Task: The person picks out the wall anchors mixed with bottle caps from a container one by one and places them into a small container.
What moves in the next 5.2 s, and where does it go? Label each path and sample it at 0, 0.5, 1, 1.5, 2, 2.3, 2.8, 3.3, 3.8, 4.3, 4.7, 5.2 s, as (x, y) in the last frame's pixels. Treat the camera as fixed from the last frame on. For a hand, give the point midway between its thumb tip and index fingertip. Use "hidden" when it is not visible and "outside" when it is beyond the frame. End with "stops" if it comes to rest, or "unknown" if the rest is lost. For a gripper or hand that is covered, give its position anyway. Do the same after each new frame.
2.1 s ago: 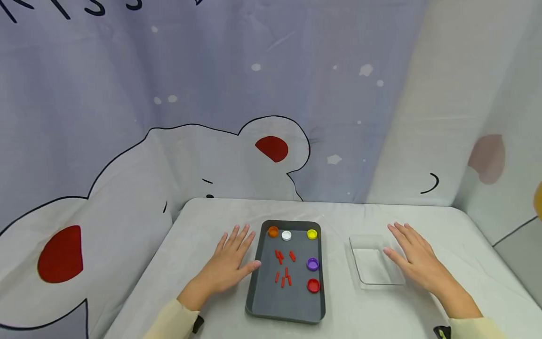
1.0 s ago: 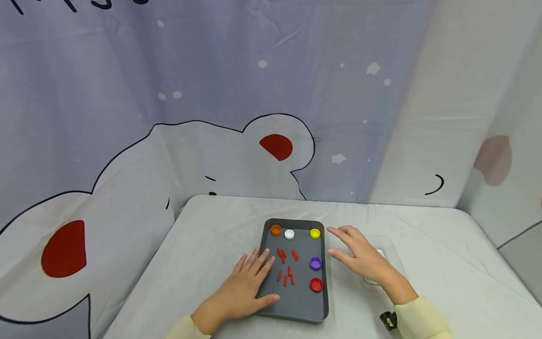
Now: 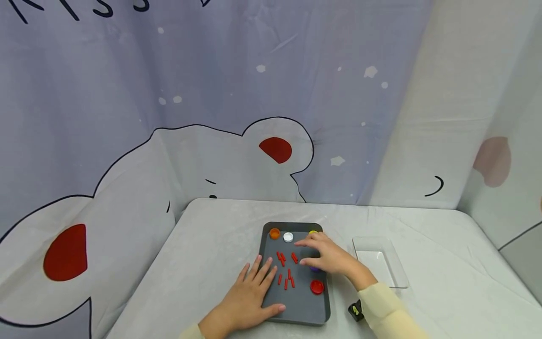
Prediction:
red wall anchor: (296, 256) (296, 256) (296, 256) (296, 257) (296, 256) (297, 256) (298, 248) (326, 245) (359, 245) (373, 249) (376, 249) (372, 270)
right hand: (294, 252) (291, 257) (291, 257) (291, 256) (291, 257) (293, 256) (295, 249) (322, 247) (355, 245) (368, 249) (371, 249) (355, 247)

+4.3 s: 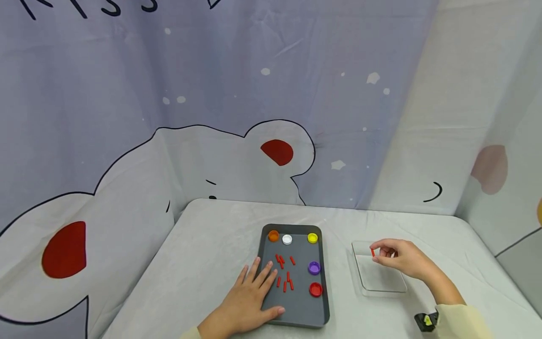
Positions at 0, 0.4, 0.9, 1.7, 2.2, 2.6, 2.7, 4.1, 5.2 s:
red wall anchor: (373, 252) (376, 252) (372, 274) stops
right hand: (368, 252) (370, 252) (355, 250) (314, 250) (296, 251) (290, 258) stops

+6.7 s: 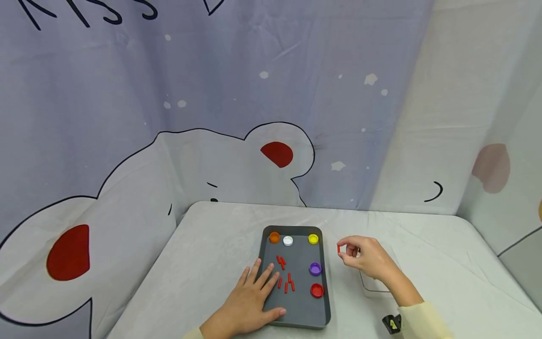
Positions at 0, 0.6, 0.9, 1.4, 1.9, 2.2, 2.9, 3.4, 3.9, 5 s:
red wall anchor: (339, 249) (364, 250) (369, 251) (361, 273) stops
right hand: (335, 251) (360, 252) (365, 253) (365, 251) (346, 251) (333, 253) (307, 264) (295, 272) (289, 282) (290, 285)

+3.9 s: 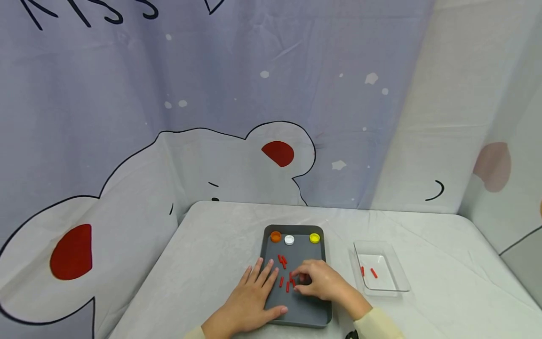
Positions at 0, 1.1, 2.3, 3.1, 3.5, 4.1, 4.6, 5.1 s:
red wall anchor: (294, 284) (295, 284) (296, 283) (309, 276) (331, 269) (361, 263) (382, 260) (387, 257)
right hand: (290, 281) (291, 283) (293, 286) (306, 277) (328, 271) (358, 265) (379, 263) (384, 258)

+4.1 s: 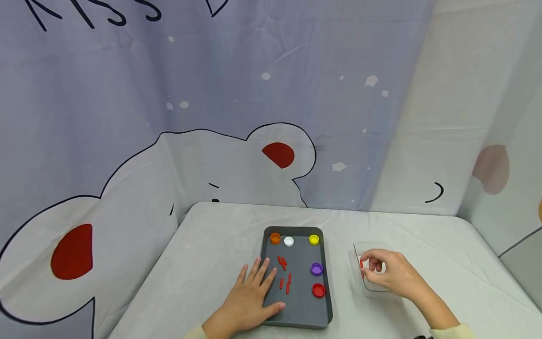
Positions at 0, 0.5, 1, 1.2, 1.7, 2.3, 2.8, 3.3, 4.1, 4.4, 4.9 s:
red wall anchor: (362, 264) (382, 261) (387, 258) (385, 272) stops
right hand: (359, 266) (379, 264) (384, 259) (383, 256) (365, 260) (327, 263) (308, 266) (292, 271) (287, 275) stops

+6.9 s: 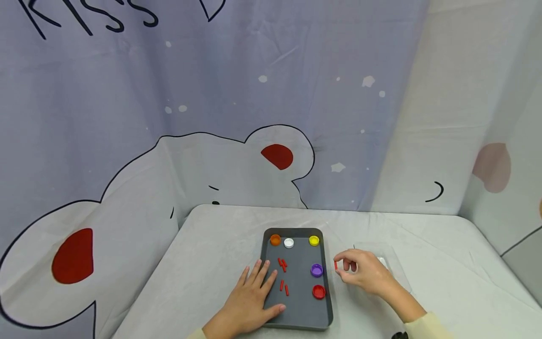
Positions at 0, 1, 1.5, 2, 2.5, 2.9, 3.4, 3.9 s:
red wall anchor: (336, 265) (372, 250) (369, 275) stops
right hand: (332, 265) (368, 251) (368, 251) (353, 255) (331, 260) (314, 266) (294, 277) (285, 285)

